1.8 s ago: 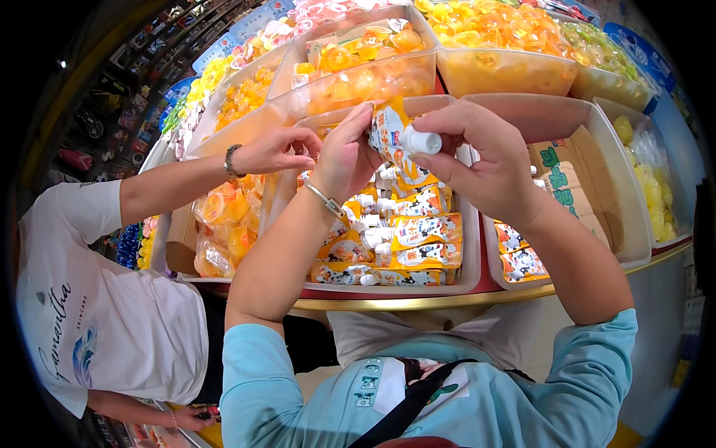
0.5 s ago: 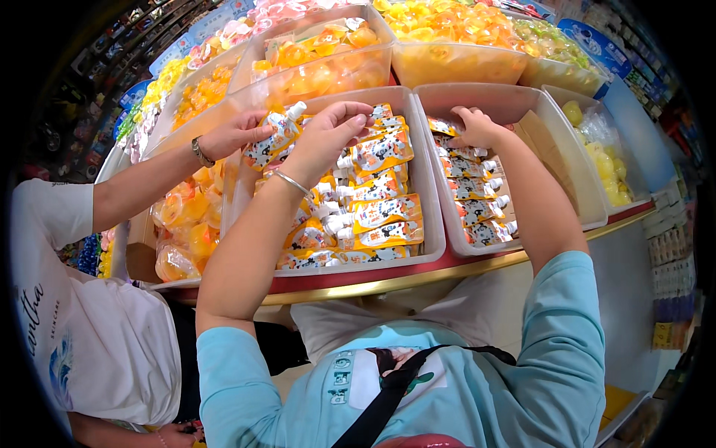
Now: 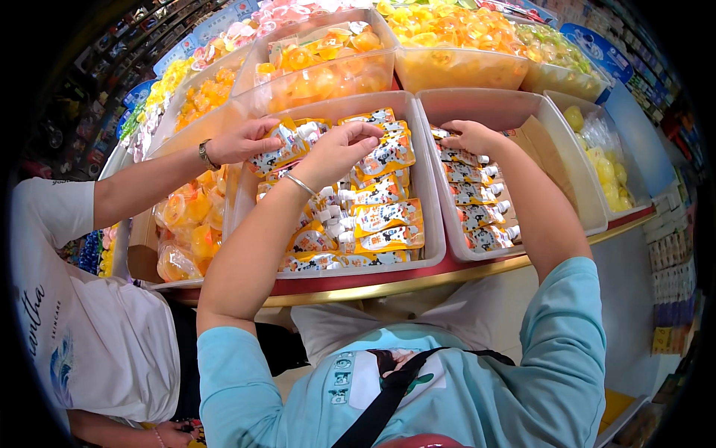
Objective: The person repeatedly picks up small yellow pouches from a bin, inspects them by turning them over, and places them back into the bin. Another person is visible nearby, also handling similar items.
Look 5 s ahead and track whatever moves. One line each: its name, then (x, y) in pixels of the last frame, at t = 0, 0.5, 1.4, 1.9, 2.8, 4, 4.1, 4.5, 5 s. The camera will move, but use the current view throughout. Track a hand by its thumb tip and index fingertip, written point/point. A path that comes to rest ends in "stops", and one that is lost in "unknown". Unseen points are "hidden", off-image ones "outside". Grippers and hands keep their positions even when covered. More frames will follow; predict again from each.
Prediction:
yellow cow-print spout pouch: (386, 156) (386, 156) (382, 149) (375, 100) (354, 133) (384, 109) (396, 93) (361, 101) (402, 84)
left hand: (376, 141)/(382, 137) (375, 151)/(378, 142) (373, 169)/(373, 142) (344, 97)/(335, 71) (329, 94)/(335, 76) (372, 119)/(330, 74) (375, 114)/(348, 91) (360, 92)/(359, 86) (397, 125)/(390, 113)
right hand: (444, 141)/(443, 129) (446, 145)/(455, 136) (389, 156)/(377, 124) (379, 116)/(364, 119) (368, 158)/(347, 153) (392, 127)/(382, 92) (399, 119)/(400, 80) (384, 130)/(383, 108) (408, 93)/(402, 95)

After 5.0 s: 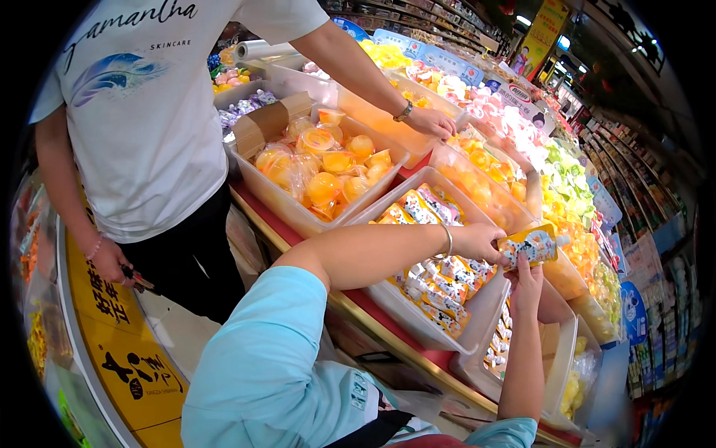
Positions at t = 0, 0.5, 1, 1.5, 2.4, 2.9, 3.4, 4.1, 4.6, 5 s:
yellow cow-print spout pouch: (529, 246) (505, 242) (506, 243) (505, 230) (488, 240) (510, 302) (499, 306) hidden hidden hidden
yellow cow-print spout pouch: hidden hidden hidden hidden hidden hidden hidden hidden (476, 266) (505, 246)
left hand: (509, 264)/(505, 252) (503, 222)/(497, 224) (502, 222)/(499, 219) (496, 198)/(498, 200) (488, 204)/(487, 213) (495, 254)/(492, 249) (452, 279)/(454, 268) (453, 278)/(457, 270) (493, 258)/(489, 260) (512, 204)/(512, 217)
right hand: (525, 253)/(520, 250) (534, 253)/(530, 250) (519, 258)/(546, 241) (549, 252)/(526, 256) (553, 253)/(536, 242) (524, 302)/(518, 300) (505, 304)/(509, 305) (516, 273)/(517, 272) (495, 271)/(506, 236) (505, 253)/(502, 241)

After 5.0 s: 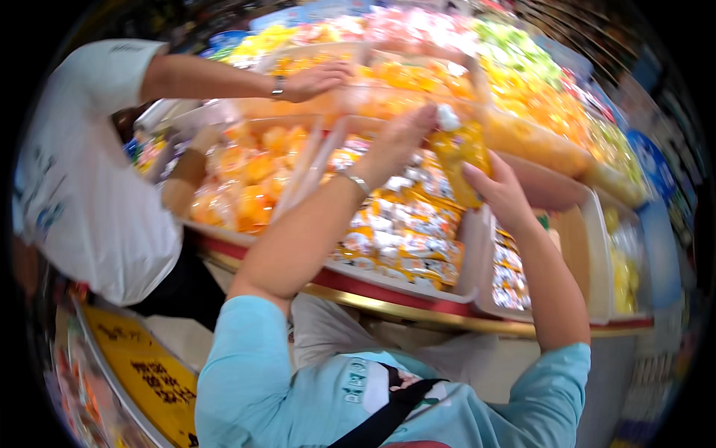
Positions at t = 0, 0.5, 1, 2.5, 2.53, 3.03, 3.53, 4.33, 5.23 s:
yellow cow-print spout pouch: (461, 157) (475, 167) (478, 172) (462, 181) (462, 182) (572, 214) (546, 212) (550, 221) (548, 214)
left hand: (436, 108)/(453, 121) (464, 170)/(471, 145) (471, 188)/(479, 166) (452, 137)/(459, 128) (454, 137)/(460, 127) (455, 153)/(459, 135) (445, 160)/(451, 149) (442, 183)/(449, 172) (431, 226)/(425, 213)
right hand: (464, 165)/(458, 153) (448, 192)/(443, 174) (454, 189)/(446, 167) (466, 184)/(453, 160) (465, 186)/(453, 164) (570, 212)/(569, 207) (557, 219)/(555, 207) (559, 231)/(555, 207) (490, 174)/(489, 164)

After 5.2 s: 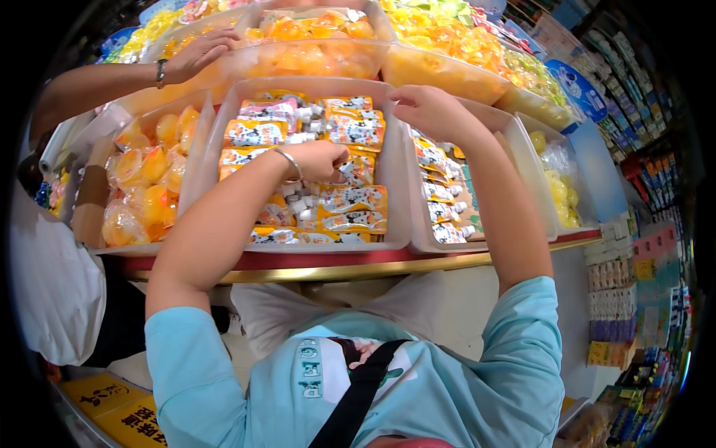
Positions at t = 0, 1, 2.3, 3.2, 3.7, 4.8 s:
yellow cow-print spout pouch: (352, 170) (389, 100) (392, 98) (393, 112) (388, 106) (481, 177)
left hand: (344, 178)/(335, 165) (374, 123)/(390, 90) (378, 113)/(380, 88) (388, 130)/(381, 103) (384, 113)/(367, 83) (329, 92)/(330, 82)
right hand: (399, 110)/(396, 101) (381, 93)/(377, 65) (370, 119)/(361, 83) (367, 126)/(363, 85) (364, 122)/(363, 82) (482, 193)/(481, 172)

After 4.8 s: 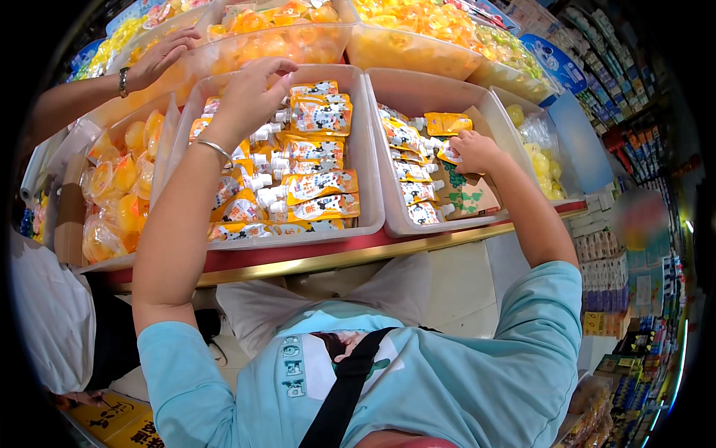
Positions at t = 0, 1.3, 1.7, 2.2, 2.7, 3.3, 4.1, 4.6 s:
yellow cow-print spout pouch: (447, 124) (447, 124) (443, 124) (441, 117) (440, 108) stops
yellow cow-print spout pouch: (456, 153) (469, 156) (469, 156) (469, 156) (463, 158) (445, 136) (450, 135) (454, 134)
yellow cow-print spout pouch: (321, 118) (321, 118) (321, 118) (321, 118) (321, 118) (321, 118) (324, 118) (314, 93)
left hand: (290, 79)/(291, 69) (298, 87)/(299, 78) (298, 88)/(300, 80) (297, 89)/(297, 82) (301, 92)/(301, 86) (301, 94)/(302, 88) (309, 135)/(306, 96) (304, 69)/(299, 74)
right hand: (460, 171)/(457, 150) (406, 147)/(389, 124) (450, 135)/(438, 116) (463, 111)/(458, 107) (484, 179)/(473, 148) (444, 144)/(439, 117) (365, 121)/(362, 100) (326, 102)/(331, 77)

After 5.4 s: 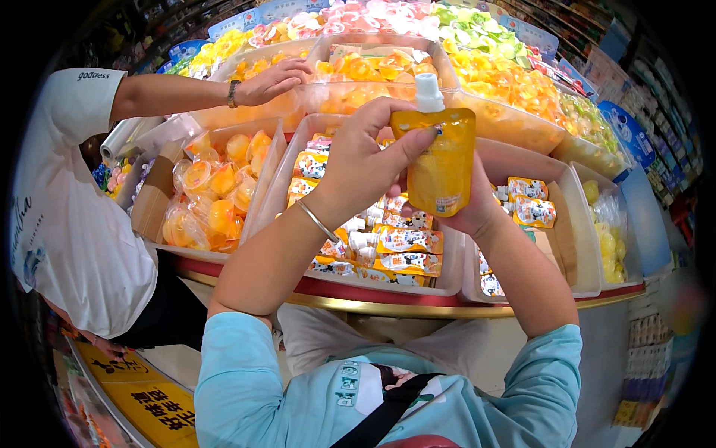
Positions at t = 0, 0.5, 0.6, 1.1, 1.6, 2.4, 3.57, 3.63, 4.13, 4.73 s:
yellow cow-print spout pouch: (437, 159) (429, 152) (433, 155) (432, 165) (433, 165) (436, 168) (423, 159) (427, 156) (433, 163) (430, 143)
left hand: (430, 137)/(422, 123) (429, 145)/(423, 110) (429, 153)/(428, 119) (436, 164)/(437, 132) (433, 164)/(440, 129) (440, 170)/(439, 148) (431, 153)/(419, 136) (431, 153)/(418, 136) (438, 161)/(427, 141) (426, 137)/(410, 113)
right hand: (454, 133)/(401, 152) (416, 174)/(403, 148) (415, 175)/(402, 146) (415, 182)/(399, 143) (414, 180)/(399, 144) (418, 186)/(399, 151) (407, 180)/(395, 155) (410, 179)/(397, 158) (416, 179)/(401, 161) (419, 156)/(414, 140)

